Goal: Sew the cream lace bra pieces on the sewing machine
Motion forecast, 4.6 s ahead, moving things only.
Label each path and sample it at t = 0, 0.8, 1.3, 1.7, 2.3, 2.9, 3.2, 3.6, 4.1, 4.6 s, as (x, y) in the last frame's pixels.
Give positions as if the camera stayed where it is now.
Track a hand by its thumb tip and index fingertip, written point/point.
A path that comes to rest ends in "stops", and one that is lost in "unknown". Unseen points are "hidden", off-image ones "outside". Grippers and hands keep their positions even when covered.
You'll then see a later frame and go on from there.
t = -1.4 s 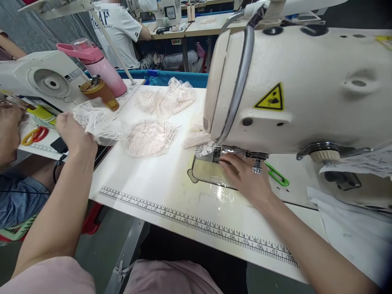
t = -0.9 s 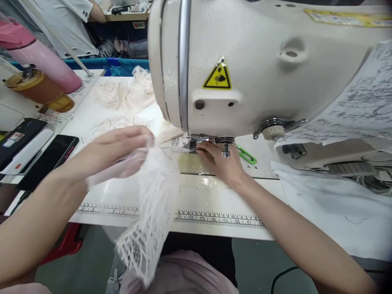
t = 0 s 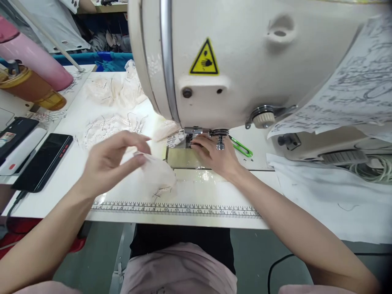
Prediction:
cream lace bra piece: (160, 178) (169, 188) (174, 193) (181, 185) (182, 180) (183, 173) (183, 173) (183, 173) (183, 166) (173, 153)
right hand: (194, 143)/(192, 143) (196, 142)/(192, 143) (190, 158)/(187, 150) (206, 148)/(192, 145) (200, 149)/(189, 144) (200, 146)/(191, 140) (201, 146)/(190, 138) (200, 146)/(190, 140) (209, 148)/(196, 150) (205, 159)/(196, 163)

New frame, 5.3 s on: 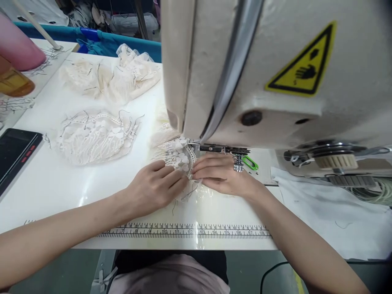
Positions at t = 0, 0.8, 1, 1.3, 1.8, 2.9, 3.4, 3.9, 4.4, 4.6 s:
cream lace bra piece: (175, 158) (177, 156) (175, 154) (177, 153) (172, 150) (169, 146) (171, 144) (170, 140) (168, 138) (166, 137)
left hand: (181, 176)/(183, 182) (181, 177)/(192, 169) (183, 175)/(194, 168) (185, 173)/(195, 168) (179, 174)/(185, 168) (178, 167)/(188, 155) (184, 168)/(193, 157) (183, 164)/(194, 154) (177, 163)/(190, 158) (176, 161)/(185, 160)
right hand: (198, 177)/(195, 181) (199, 173)/(194, 175) (200, 170)/(196, 171) (200, 168)/(196, 169) (192, 171)/(187, 174) (198, 163)/(191, 166) (203, 160)/(197, 162) (202, 155)/(196, 157) (202, 160)/(191, 159) (199, 162)/(189, 163)

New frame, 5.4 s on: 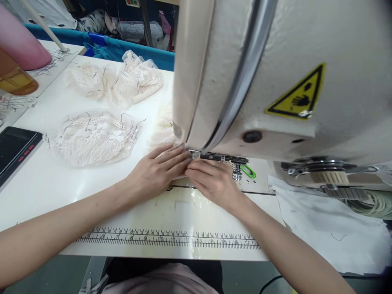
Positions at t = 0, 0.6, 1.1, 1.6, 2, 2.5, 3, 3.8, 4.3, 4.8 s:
right hand: (193, 172)/(187, 176) (194, 170)/(186, 176) (195, 170)/(187, 175) (201, 166)/(197, 168) (204, 165)/(196, 162) (203, 163)/(197, 165) (197, 168)/(189, 169) (199, 167)/(189, 168) (202, 166)/(190, 166) (204, 161)/(195, 161)

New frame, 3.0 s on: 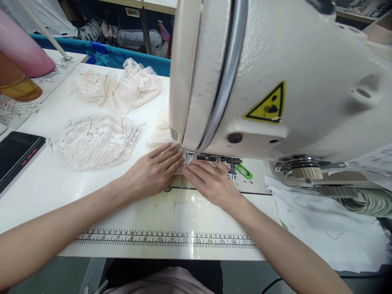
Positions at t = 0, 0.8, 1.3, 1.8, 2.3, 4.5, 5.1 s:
cream lace bra piece: (163, 139) (163, 139) (163, 139) (165, 138) (166, 138) hidden (175, 128)
cream lace bra piece: (97, 143) (97, 143) (97, 143) (97, 143) (97, 143) (97, 143) (150, 165)
right hand: (194, 169)/(187, 171) (197, 168)/(188, 169) (200, 168)/(188, 168) (202, 163)/(193, 163) (194, 168)/(191, 162) (199, 163)/(199, 162) (198, 162)/(197, 164)

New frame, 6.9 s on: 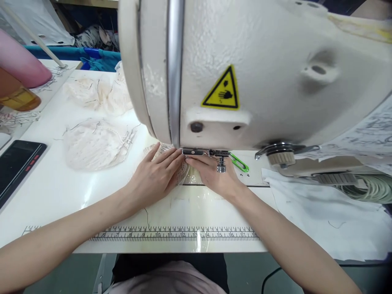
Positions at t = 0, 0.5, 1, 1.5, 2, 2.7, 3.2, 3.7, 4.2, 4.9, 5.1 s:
left hand: (179, 171)/(187, 156) (158, 215)/(169, 192) (162, 180)/(163, 175) (166, 164)/(168, 172) (167, 172)/(184, 161) (169, 173)/(182, 159) (173, 171)/(184, 158) (170, 170)/(183, 162) (165, 165)/(179, 162) (172, 169)/(180, 159) (174, 170)/(178, 160)

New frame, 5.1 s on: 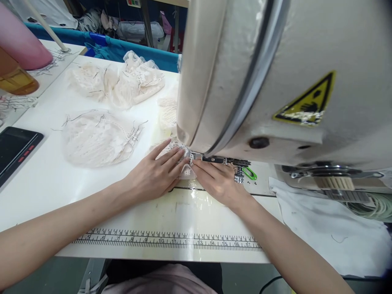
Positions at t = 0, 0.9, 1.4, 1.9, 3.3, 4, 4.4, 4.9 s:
cream lace bra piece: (175, 156) (178, 153) (175, 153) (176, 159) (173, 163) (173, 162) (175, 161) (171, 149)
left hand: (182, 173)/(186, 162) (182, 171)/(189, 161) (180, 169)/(182, 169) (174, 170)/(178, 167) (172, 177)/(191, 163) (175, 180)/(191, 162) (179, 181)/(193, 162) (182, 178)/(192, 169)
right hand: (201, 171)/(190, 170) (201, 169)/(190, 160) (202, 168)/(191, 166) (194, 173)/(191, 176) (182, 186)/(181, 187) (194, 180)/(189, 184) (200, 175)/(191, 180) (202, 173)/(192, 175)

